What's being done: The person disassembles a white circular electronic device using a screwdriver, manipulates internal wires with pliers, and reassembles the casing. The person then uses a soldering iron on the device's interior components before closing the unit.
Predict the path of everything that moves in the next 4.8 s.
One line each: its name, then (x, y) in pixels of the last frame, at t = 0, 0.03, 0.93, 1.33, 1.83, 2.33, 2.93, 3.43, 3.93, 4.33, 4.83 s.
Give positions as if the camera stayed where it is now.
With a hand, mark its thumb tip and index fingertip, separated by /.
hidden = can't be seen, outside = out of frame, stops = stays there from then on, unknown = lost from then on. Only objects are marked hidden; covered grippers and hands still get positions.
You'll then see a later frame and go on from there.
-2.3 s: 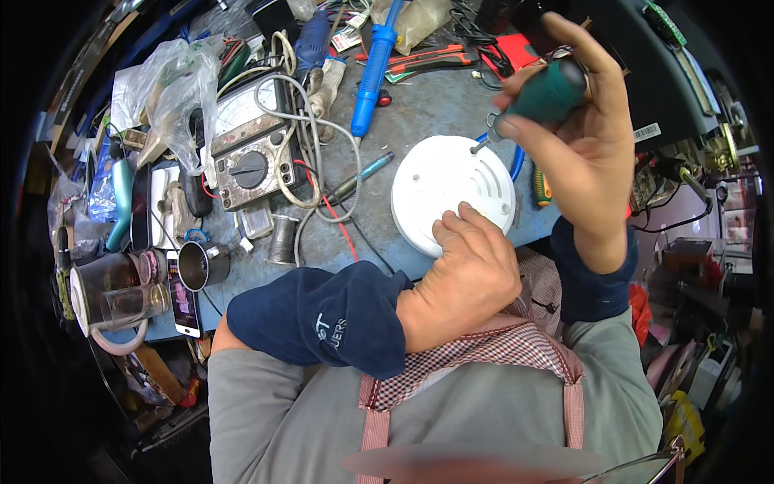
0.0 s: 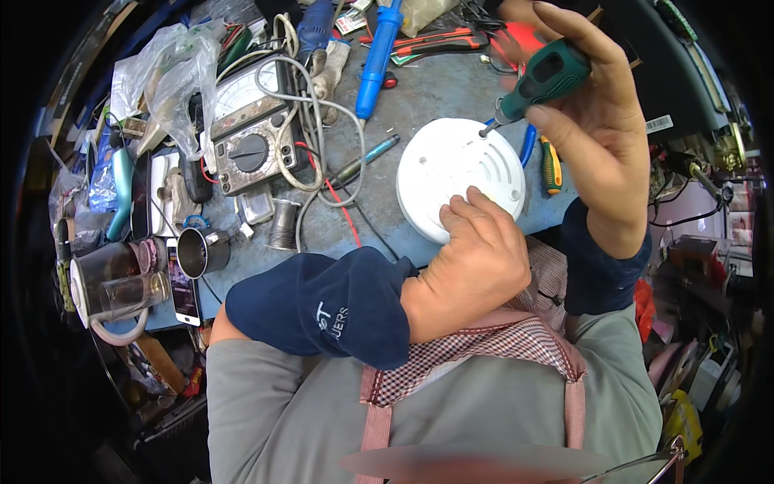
green-handled screwdriver: (537, 85) (535, 86) (532, 83) (551, 44) (356, 56) (502, 50) (623, 153) (636, 176) (648, 174) (641, 170) (616, 153)
left hand: (490, 234)/(476, 211) (491, 234)/(477, 210) (491, 234)/(477, 209) (489, 235)/(482, 205) (501, 237)/(489, 196) (495, 232)/(488, 209) (500, 145)/(486, 125) (507, 173)/(499, 158) (514, 199)/(509, 180) (513, 200)/(511, 179) (507, 186)/(513, 177)
right hand: (502, 86)/outside (504, 96)/outside (513, 104)/(532, 11) (541, 54)/outside (357, 65)/(365, 7) (518, 50)/(563, 6) (636, 159)/(682, 143) (627, 181)/(693, 152) (607, 186)/(688, 117) (612, 178)/(679, 95) (592, 160)/(650, 72)

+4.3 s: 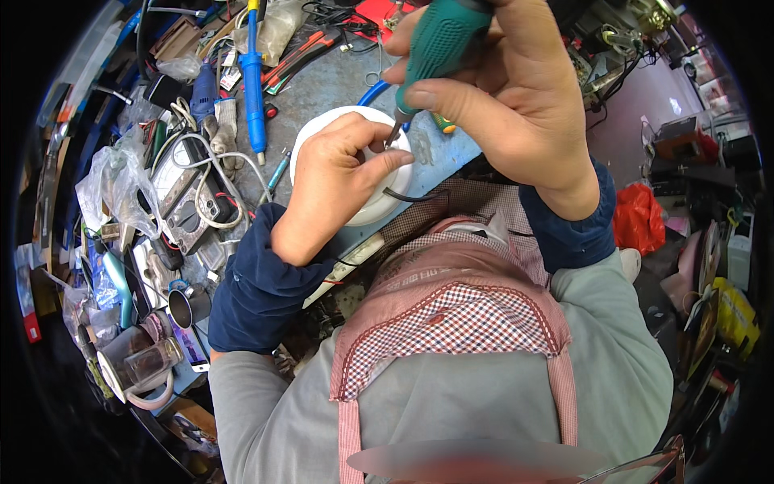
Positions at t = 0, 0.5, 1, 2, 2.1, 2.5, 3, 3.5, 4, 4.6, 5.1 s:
green-handled screwdriver: (433, 54) (399, 60) (391, 73) (401, 82) (411, 79) (391, 76) (400, 75) (381, 87) (414, 83) (393, 100) (368, 92)
white circular device: (351, 166) (351, 166) (351, 166) (351, 166) (351, 166) (351, 166) (352, 164) (353, 166) (325, 172) stops
blue soldering iron: (253, 97) (253, 97) (253, 97) (223, 75) (223, 74) (221, 86) stops
left hand: (404, 157)/(393, 140) (389, 148)/(394, 137) (381, 150)/(385, 138) (199, 112)/(192, 107) (217, 111)/(212, 106) (290, 156)/(286, 148) (301, 148)/(302, 108) (332, 189)/(320, 111) (349, 213)/(335, 198) (392, 349)/(380, 313) (400, 403)/(370, 354)
right hand: (417, 84)/outside (400, 82)/outside (384, 107)/(334, 7) (389, 121)/(364, 14) (387, 113)/(360, 7) (380, 113)/outside (382, 109)/outside (379, 130)/(335, 16) (407, 102)/(368, 10) (407, 104)/(373, 0) (349, 86)/outside

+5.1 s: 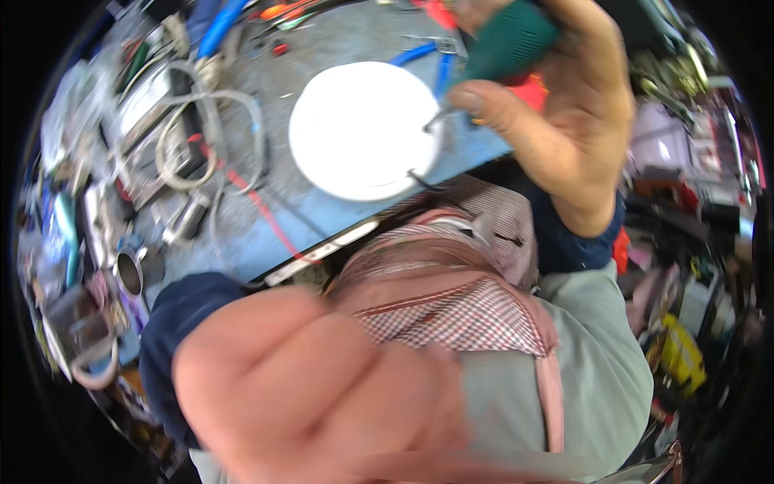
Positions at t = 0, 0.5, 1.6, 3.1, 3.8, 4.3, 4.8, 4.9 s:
green-handled screwdriver: (496, 58) (532, 79) (526, 71) (524, 172) (475, 113) (480, 109) (522, 143) (562, 146)
white circular device: (366, 131) (366, 131) (388, 123) (449, 165) (400, 115) (404, 114) (398, 112) (398, 112)
left hand: (445, 423)/(429, 373) (405, 367)/(436, 348) (379, 200)/(395, 138) (426, 227)/(424, 174) outside outside outside (356, 16)/(356, 14)
right hand: (472, 40)/outside (513, 110)/outside (505, 98)/outside (485, 191)/(502, 129) (451, 126)/(461, 86) (451, 123)/(460, 86) (538, 102)/(533, 67) (594, 111)/(591, 72)

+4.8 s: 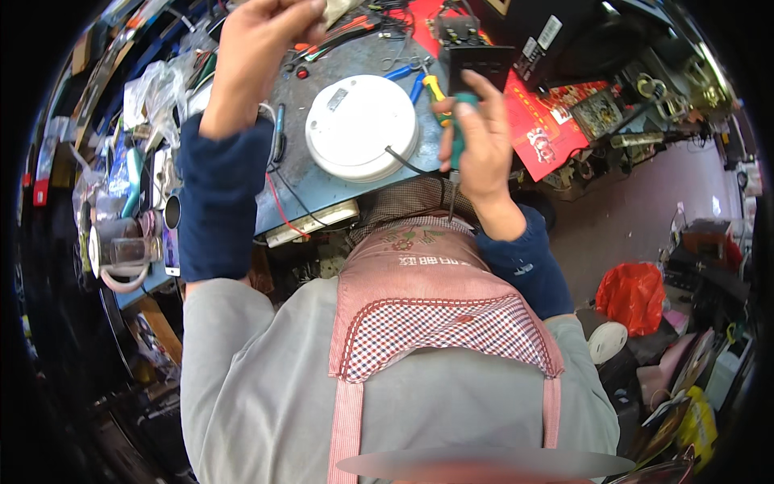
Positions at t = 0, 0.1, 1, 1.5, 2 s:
green-handled screwdriver: (460, 145) (481, 138) (416, 87) (338, 79) (335, 83)
left hand: (309, 9)/(311, 10) (289, 66)/(294, 63) (359, 183)/(359, 164) (336, 156)/(328, 130) (344, 163)/(340, 138)
right hand: (465, 104)/(465, 75) (504, 95)/(503, 60) (477, 21)/outside (330, 99)/outside (330, 99)/outside

